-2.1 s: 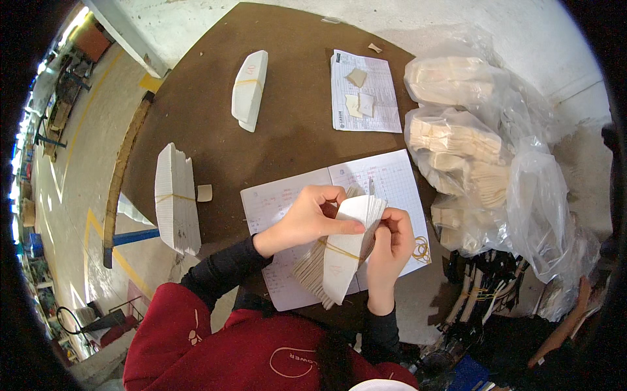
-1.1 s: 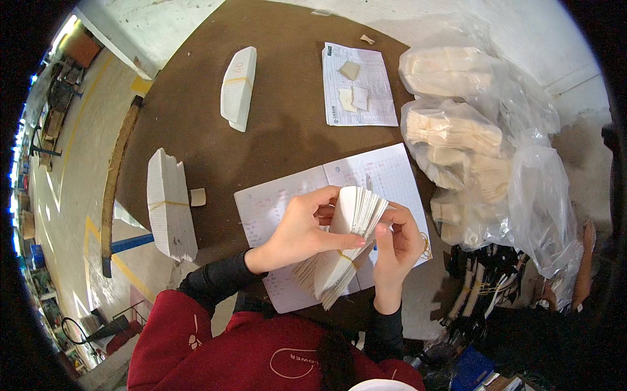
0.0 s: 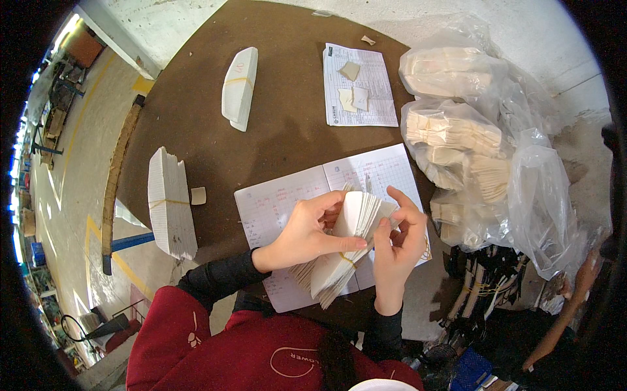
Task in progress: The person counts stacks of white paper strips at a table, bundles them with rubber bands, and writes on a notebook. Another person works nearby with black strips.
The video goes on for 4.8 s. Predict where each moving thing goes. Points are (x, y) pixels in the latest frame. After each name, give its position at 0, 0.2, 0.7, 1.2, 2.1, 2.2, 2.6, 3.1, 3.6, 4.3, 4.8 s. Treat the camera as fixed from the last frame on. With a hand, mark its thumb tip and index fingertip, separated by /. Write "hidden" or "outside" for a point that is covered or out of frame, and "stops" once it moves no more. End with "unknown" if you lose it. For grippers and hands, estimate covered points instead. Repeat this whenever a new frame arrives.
thick rubber-banded stack of white paper strips: (171, 202) (171, 202) (171, 202) (171, 202) (171, 202) (171, 202) (171, 202) (171, 202) (171, 202) (218, 182) (315, 183)
left hand: (360, 247)/(358, 206) (359, 248)/(357, 207) (349, 234)/(358, 198) (357, 247)/(354, 201) (348, 240)/(342, 194) (348, 240)/(343, 194) (351, 241)/(348, 192) (358, 239)/(359, 185) (232, 187)/(192, 142) (208, 196)/(198, 137) (303, 219)/(312, 155)
right hand: (382, 215)/(388, 216) (379, 218)/(382, 220) (383, 221)/(382, 217) (374, 220)/(373, 209) (363, 224)/(372, 211) (364, 224)/(372, 211) (363, 220)/(366, 212) (375, 214)/(370, 204) (380, 212)/(369, 205) (312, 210)/(319, 160) (322, 201)/(334, 157)

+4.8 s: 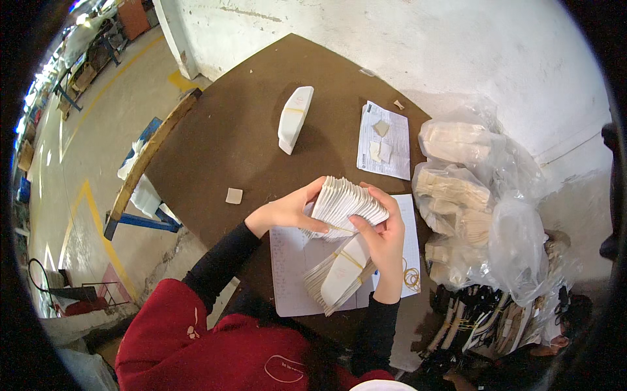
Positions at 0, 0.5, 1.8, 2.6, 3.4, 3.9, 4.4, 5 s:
left hand: (327, 235)/(343, 187) (355, 225)/(386, 187) (362, 214)/(372, 191) (363, 210)/(371, 192) stops
right hand: (350, 221)/(366, 190) (359, 221)/(371, 191) (374, 213)/(381, 195) (378, 214)/(386, 203) (373, 211)/(382, 205) (377, 207)/(386, 203) stops

